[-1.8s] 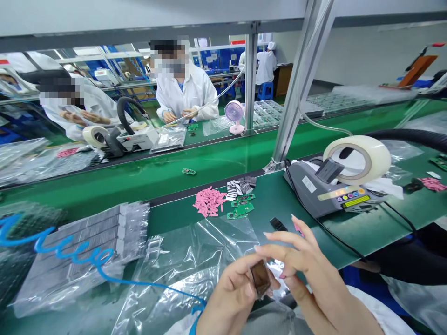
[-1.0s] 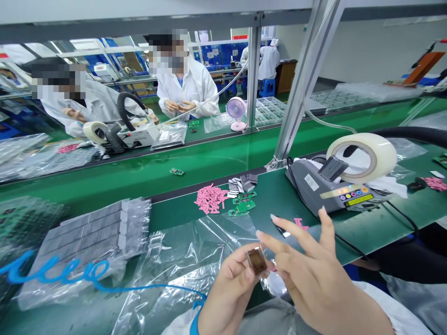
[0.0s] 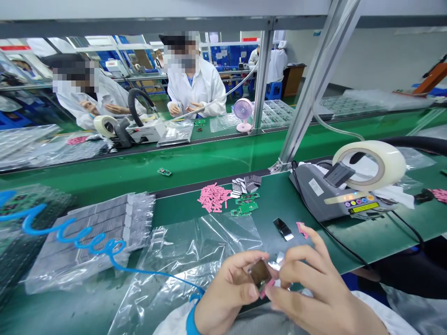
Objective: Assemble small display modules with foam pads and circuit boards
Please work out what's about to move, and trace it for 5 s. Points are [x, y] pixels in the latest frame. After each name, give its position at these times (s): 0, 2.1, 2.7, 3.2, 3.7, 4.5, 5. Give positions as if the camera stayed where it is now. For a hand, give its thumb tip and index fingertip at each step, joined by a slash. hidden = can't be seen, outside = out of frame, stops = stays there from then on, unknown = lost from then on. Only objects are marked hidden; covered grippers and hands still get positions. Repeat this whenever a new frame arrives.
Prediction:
display module with pink strip: [261, 275] [246, 262] [256, 264] [275, 296] [276, 298] [277, 296] [277, 290]
white square pad: hidden [275, 199] [276, 215] [289, 275] [288, 268] [282, 263] [284, 261]
left hand: [261, 293]/[267, 257] [246, 271]/[253, 248] [252, 273]/[260, 248] [270, 312]/[283, 282] [273, 315]/[282, 281] [275, 322]/[281, 282] [274, 309]/[281, 277]
right hand: [283, 285]/[278, 297] [271, 199]/[271, 194] [275, 207]/[274, 217] [286, 260]/[273, 273] [283, 255]/[275, 251] [279, 257]/[276, 257] [288, 258]/[284, 267]

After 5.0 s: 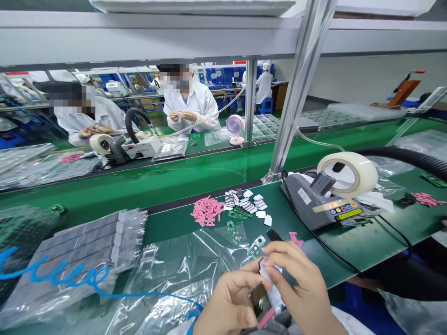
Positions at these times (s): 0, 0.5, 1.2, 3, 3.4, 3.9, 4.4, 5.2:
display module with pink strip: [261, 302] [242, 299] [249, 282] [285, 285] [277, 271] [268, 272] [263, 264] [264, 306]
white square pad: [269, 273] [256, 268] [268, 278] hidden hidden hidden hidden hidden
left hand: [257, 322]/[267, 289] [230, 315]/[250, 286] [251, 304]/[252, 267] [282, 272]/[277, 280] [273, 261]/[277, 266] [263, 259]/[269, 264] [257, 254]/[263, 249] [267, 310]/[252, 315]
right hand: [274, 269]/[270, 279] [270, 276]/[269, 284] [274, 292]/[267, 282] [337, 234]/[342, 235] [343, 221]/[339, 220] [294, 290]/[299, 293] [270, 260]/[273, 272] [264, 304]/[264, 313]

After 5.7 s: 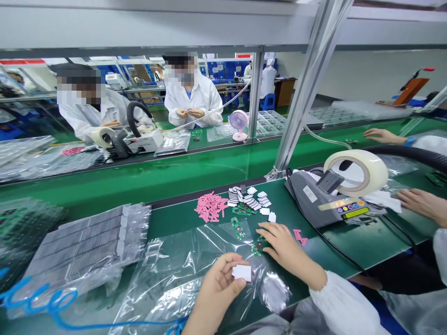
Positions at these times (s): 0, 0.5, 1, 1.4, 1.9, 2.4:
display module with pink strip: [242, 274] [242, 270] [274, 327] [272, 328] hidden hidden
white square pad: [242, 273] [242, 268] [273, 324] [270, 324] hidden hidden
green circuit board: [260, 244] [271, 239] [272, 264] [273, 277] [262, 298] [257, 307]
left hand: [249, 278]/[244, 262] [251, 277]/[246, 259] outside/[286, 313] outside/[284, 314] [283, 327]/[274, 284] outside/[271, 298]
right hand: [260, 246]/[256, 237] [269, 246]/[269, 222] [268, 270]/[274, 239] [290, 277]/[275, 270] [286, 314]/[273, 304] [281, 312]/[259, 311]

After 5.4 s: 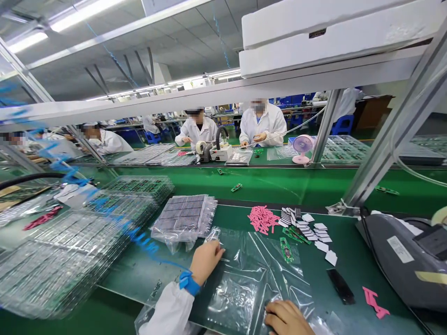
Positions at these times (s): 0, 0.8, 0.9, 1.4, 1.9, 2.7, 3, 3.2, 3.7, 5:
clear plastic display frame: hidden [216, 230] [217, 226] [207, 208] [273, 241] [346, 315] [329, 296] [308, 282] [305, 289] hidden
left hand: [222, 251]/[219, 246] [220, 236]/[217, 231] [218, 230]/[216, 227] [206, 203]/[207, 206] [271, 247]/[265, 253] outside/[362, 320] [334, 293]/[333, 287] [311, 277]/[311, 276] [305, 278]/[304, 285] unknown

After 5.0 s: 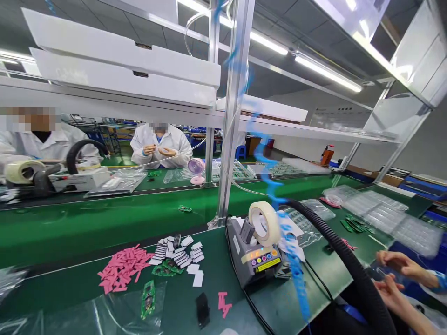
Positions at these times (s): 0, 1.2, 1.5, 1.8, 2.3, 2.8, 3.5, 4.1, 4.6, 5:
clear plastic display frame: hidden [214, 309] outside outside hidden hidden hidden outside outside outside

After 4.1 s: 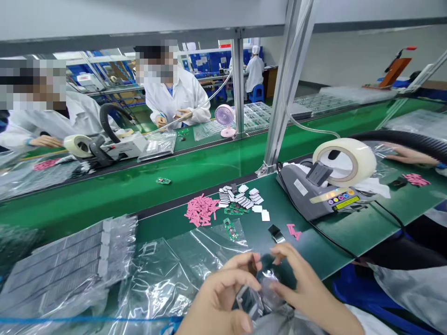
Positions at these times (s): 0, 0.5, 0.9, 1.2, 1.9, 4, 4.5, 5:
clear plastic display frame: [247, 300] [255, 295] [240, 290] hidden hidden [227, 274] [243, 297] [243, 305]
dark glass display panel: [265, 263] [272, 264] [265, 267] [266, 265] [273, 270] [247, 250] [263, 272] [266, 276]
left hand: [254, 326]/[261, 292] [254, 329]/[273, 290] [225, 307]/[260, 286] [253, 302]/[271, 305] outside/[281, 305] [217, 274]/[241, 269] [235, 296]/[261, 291] outside/[260, 304]
right hand: [271, 279]/[268, 257] [275, 289]/[271, 256] [284, 299]/[269, 254] [280, 276]/[278, 257] [278, 259]/[285, 273] [272, 278]/[279, 292] [278, 296]/[270, 255] [274, 279]/[271, 266]

